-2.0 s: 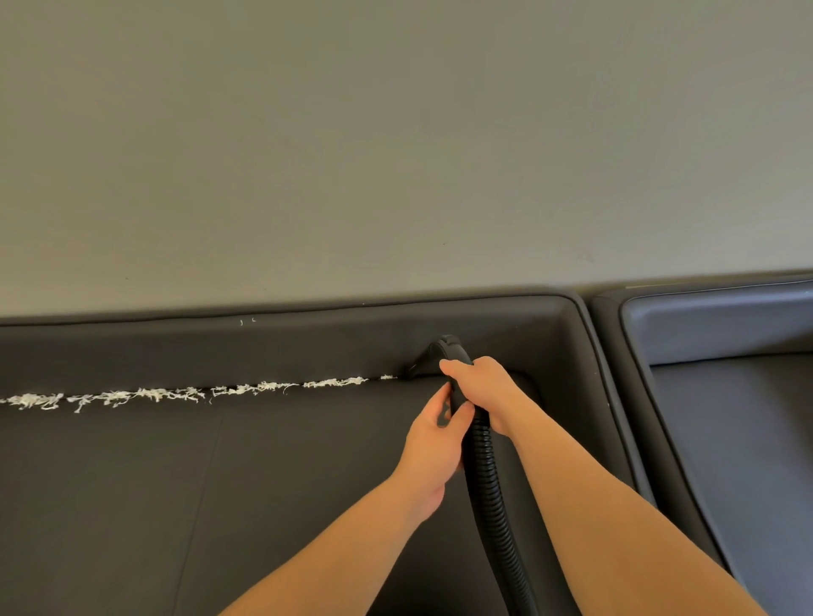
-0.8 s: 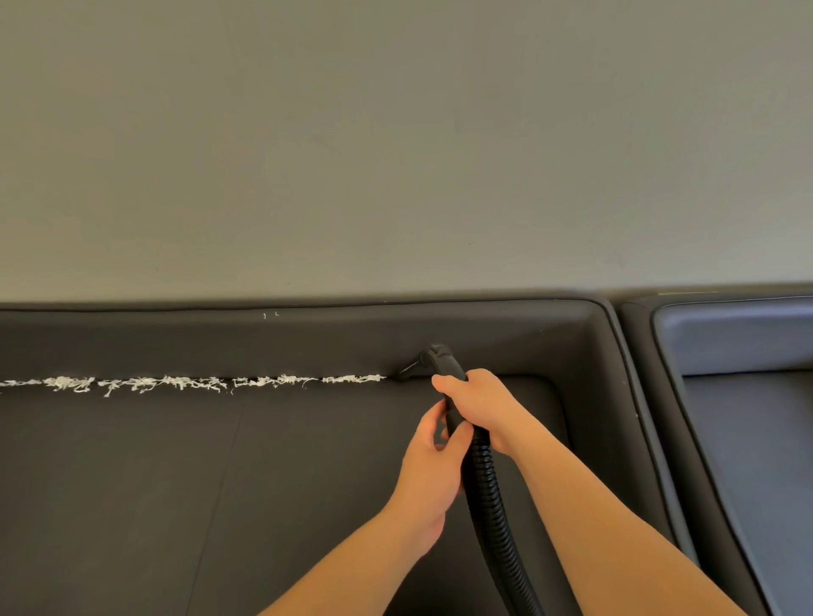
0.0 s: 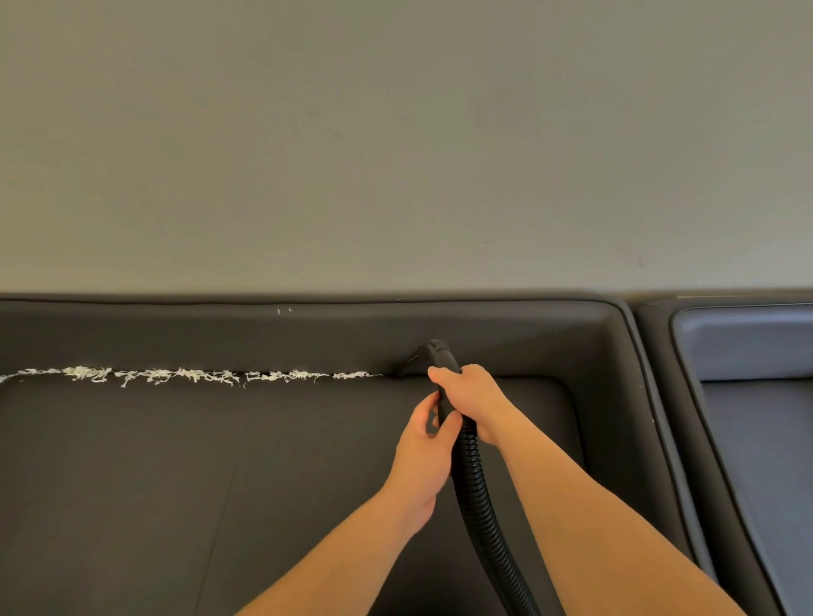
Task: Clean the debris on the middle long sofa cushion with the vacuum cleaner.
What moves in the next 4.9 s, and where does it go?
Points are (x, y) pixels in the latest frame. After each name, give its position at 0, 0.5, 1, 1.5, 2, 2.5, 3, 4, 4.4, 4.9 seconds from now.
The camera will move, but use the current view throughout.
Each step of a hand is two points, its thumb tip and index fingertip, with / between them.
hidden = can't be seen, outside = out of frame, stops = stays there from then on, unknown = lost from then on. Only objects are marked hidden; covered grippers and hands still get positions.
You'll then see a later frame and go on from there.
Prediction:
black vacuum hose with handle: (455, 394) (448, 404) (435, 402) (405, 398) (402, 413) (382, 395) (357, 407) (369, 449) (345, 501) outside
black crevice nozzle: (409, 365) (394, 369) (385, 366) (360, 367) (348, 365) (337, 365) (310, 366) (315, 395) (287, 429) (33, 567)
left hand: (462, 410)/(449, 387) (456, 421)/(439, 396) (440, 417)/(426, 394) (407, 413)/(397, 394) (405, 432)/(391, 408) (382, 412)/(375, 392) (356, 425)/(347, 404) (372, 472)/(360, 444) (342, 532)/(334, 495) outside
right hand: (429, 375)/(438, 390) (422, 383)/(431, 399) (408, 382)/(417, 397) (380, 379)/(390, 395) (376, 391)/(389, 408) (359, 378)/(368, 392) (333, 387)/(347, 403) (339, 426)/(354, 437) (320, 465)/(335, 478) (82, 586)/(105, 607)

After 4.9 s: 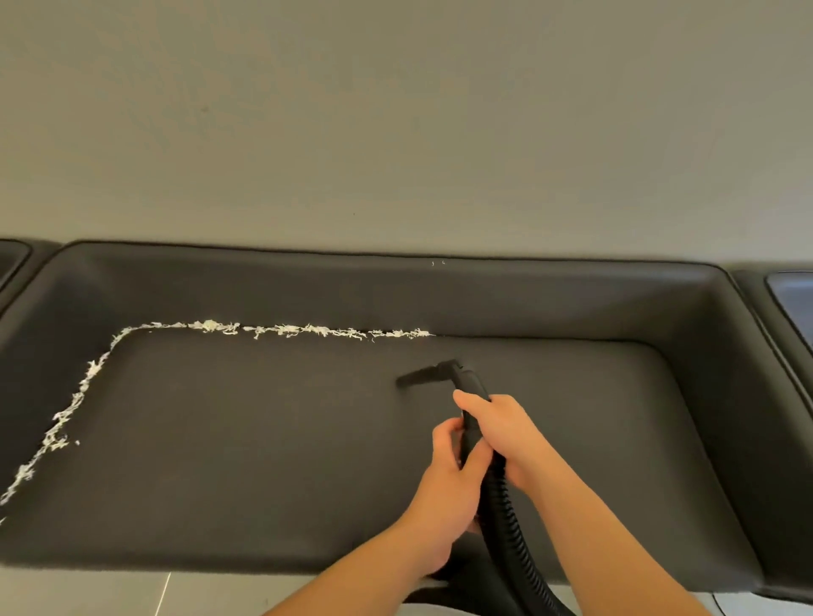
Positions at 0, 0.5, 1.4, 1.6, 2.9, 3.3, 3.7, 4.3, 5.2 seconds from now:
black vacuum hose with handle: (481, 425) (489, 383) (529, 295) (519, 287) (489, 302) (490, 303) (474, 307) (457, 313) (423, 331)
black crevice nozzle: (419, 376) (430, 329) (486, 268) (480, 264) (448, 271) (441, 269) (434, 275) (414, 276) (384, 280)
left hand: (485, 431)/(473, 417) (498, 391)/(481, 375) (536, 294)/(520, 288) (527, 287)/(514, 280) (496, 303)/(481, 294) (497, 309)/(483, 297) (482, 307)/(465, 300) (465, 313)/(451, 305) (430, 336)/(416, 328)
right hand: (451, 396)/(462, 417) (460, 354)/(474, 375) (506, 277)/(510, 294) (496, 270)/(502, 287) (468, 284)/(473, 301) (465, 286)/(473, 303) (452, 289)/(456, 307) (435, 293)/(440, 314) (401, 309)/(409, 329)

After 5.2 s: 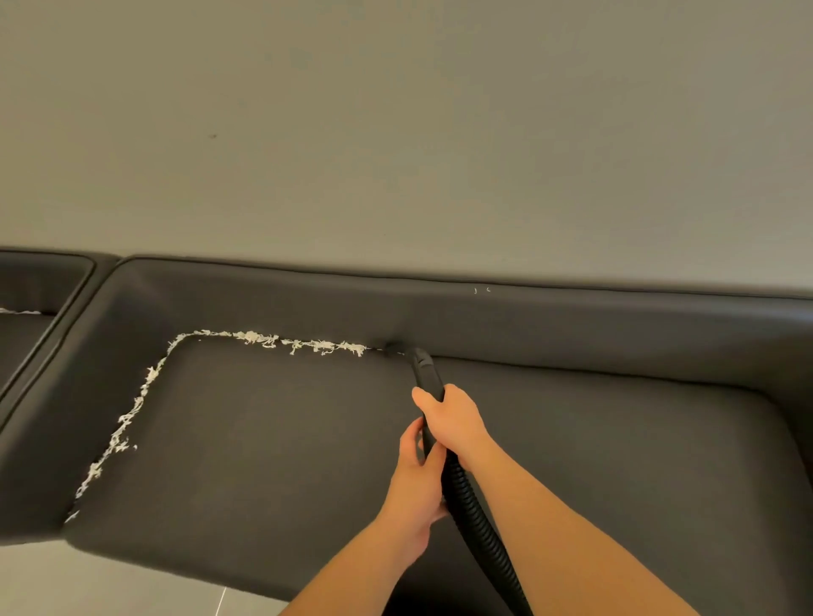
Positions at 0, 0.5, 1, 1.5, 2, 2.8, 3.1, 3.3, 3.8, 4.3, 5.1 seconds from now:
black vacuum hose with handle: (440, 417) (371, 460) (74, 539) outside (101, 515) (283, 381) (291, 364) (305, 358) (300, 349) (289, 353) (278, 353)
black crevice nozzle: (396, 349) (335, 384) (50, 474) outside (88, 431) (253, 326) (265, 319) (272, 316) (266, 313) (252, 312) (241, 315)
left hand: (445, 432)/(432, 412) (370, 482)/(373, 462) (31, 563)/(79, 555) outside (66, 539)/(97, 519) (267, 390)/(277, 392) (278, 365)/(287, 367) (290, 365)/(300, 364) (285, 352)/(295, 348) (271, 361)/(281, 352) (265, 362)/(274, 353)
right hand: (415, 387)/(425, 406) (347, 422)/(365, 448) (74, 490)/(95, 509) outside (102, 466)/(117, 493) (275, 352)/(282, 376) (285, 336)/(290, 356) (296, 334)/(303, 349) (288, 324)/(290, 341) (275, 326)/(283, 342) (267, 327)/(272, 343)

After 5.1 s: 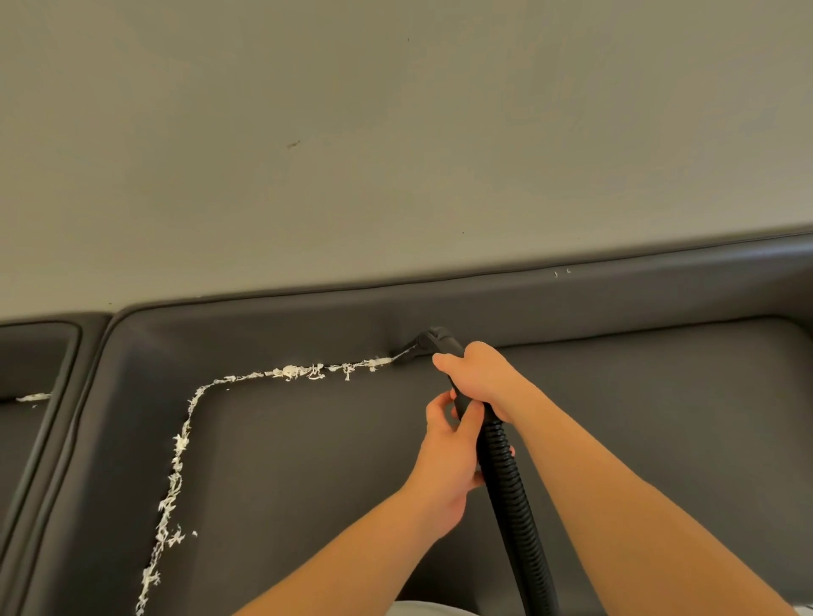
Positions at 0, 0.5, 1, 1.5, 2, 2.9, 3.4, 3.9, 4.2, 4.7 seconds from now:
black vacuum hose with handle: (474, 386) (465, 389) (446, 390) (436, 403) (438, 406) (395, 429) (281, 497) (79, 584) (119, 554) (245, 463)
black crevice nozzle: (408, 352) (401, 352) (382, 355) (377, 361) (366, 379) (346, 371) (263, 413) (117, 501) (154, 445) (238, 394)
left hand: (479, 399)/(461, 387) (471, 403)/(453, 391) (451, 404)/(434, 393) (440, 413)/(425, 404) (445, 424)/(427, 415) (401, 444)/(394, 446) (277, 522)/(295, 520) outside (73, 597)/(118, 591) (222, 478)/(228, 488)
right hand: (438, 359)/(458, 375) (429, 365)/(452, 378) (408, 365)/(428, 381) (400, 377)/(413, 397) (396, 388)/(416, 402) (365, 401)/(379, 429) (261, 455)/(269, 491) (84, 525)/(88, 547) (115, 493)/(124, 523) (233, 423)/(249, 443)

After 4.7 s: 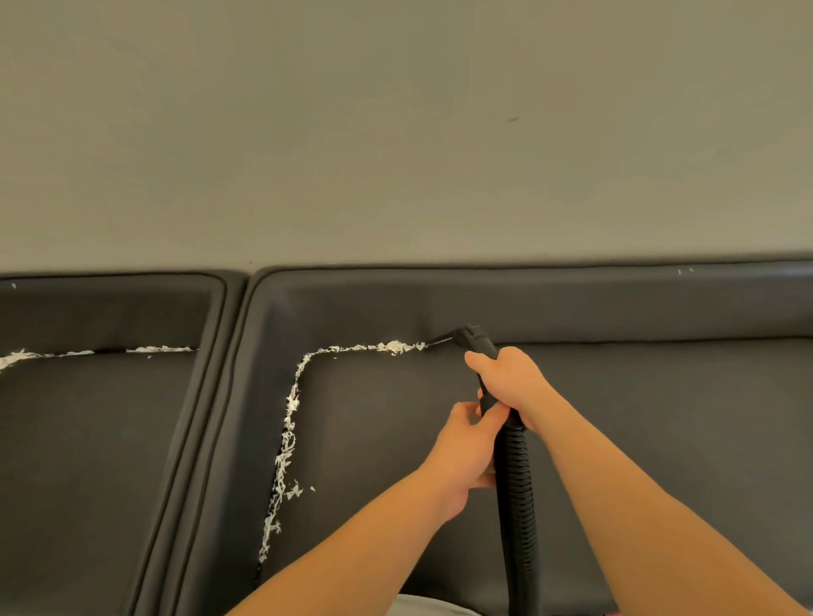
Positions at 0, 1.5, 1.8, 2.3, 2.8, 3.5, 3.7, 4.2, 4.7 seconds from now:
black vacuum hose with handle: (498, 387) (470, 358) (454, 356) (456, 356) (451, 316) (469, 325) (473, 337) (497, 360) (468, 403)
black crevice nozzle: (441, 339) (418, 324) (413, 326) (401, 322) (400, 311) (399, 311) (399, 311) (400, 337) (342, 317)
left hand: (503, 392)/(495, 405) (477, 370)/(462, 352) (459, 357)/(445, 348) (463, 361)/(446, 348) (455, 319)/(440, 309) (394, 337)/(401, 347) (386, 306)/(392, 331) (404, 336)/(413, 341) (369, 310)/(383, 316)
right hand: (467, 356)/(481, 376) (442, 337)/(458, 355) (431, 334)/(446, 348) (426, 335)/(448, 348) (420, 304)/(433, 315) (438, 300)/(448, 315) (446, 308)/(458, 326) (458, 327)/(475, 347) (423, 370)/(443, 386)

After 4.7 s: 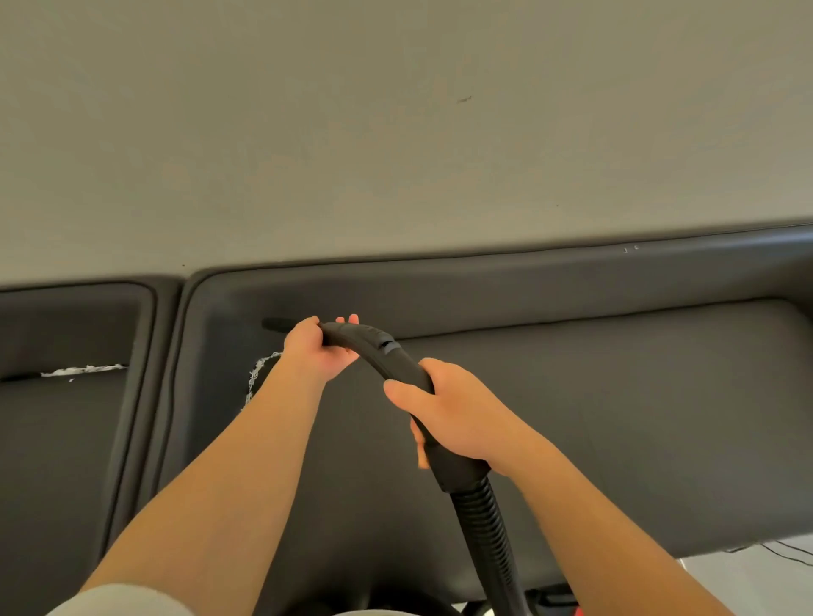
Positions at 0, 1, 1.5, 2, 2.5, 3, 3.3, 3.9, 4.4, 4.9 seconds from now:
black vacuum hose with handle: (438, 419) (439, 408) (404, 358) (400, 351) (373, 346) (372, 354) (362, 351) (338, 364) (330, 377) (314, 397)
black crevice nozzle: (292, 328) (359, 346) (336, 326) (333, 314) (317, 314) (307, 317) (296, 316) (271, 323) (256, 338) (238, 350)
left hand: (323, 315)/(340, 321) (397, 349)/(416, 361) (412, 370)/(394, 341) (424, 357)/(384, 331) (392, 350)/(367, 329) (398, 366)/(361, 328) (381, 363)/(356, 333) (358, 373)/(329, 346) (351, 387)/(316, 363) (335, 406)/(305, 381)
right hand: (388, 387)/(410, 402) (399, 367)/(413, 392) (372, 322)/(380, 346) (366, 320)/(377, 344) (344, 317)/(354, 336) (341, 325)/(353, 347) (329, 323)/(342, 343) (306, 336)/(323, 357) (292, 350)/(309, 373) (279, 365)/(299, 387)

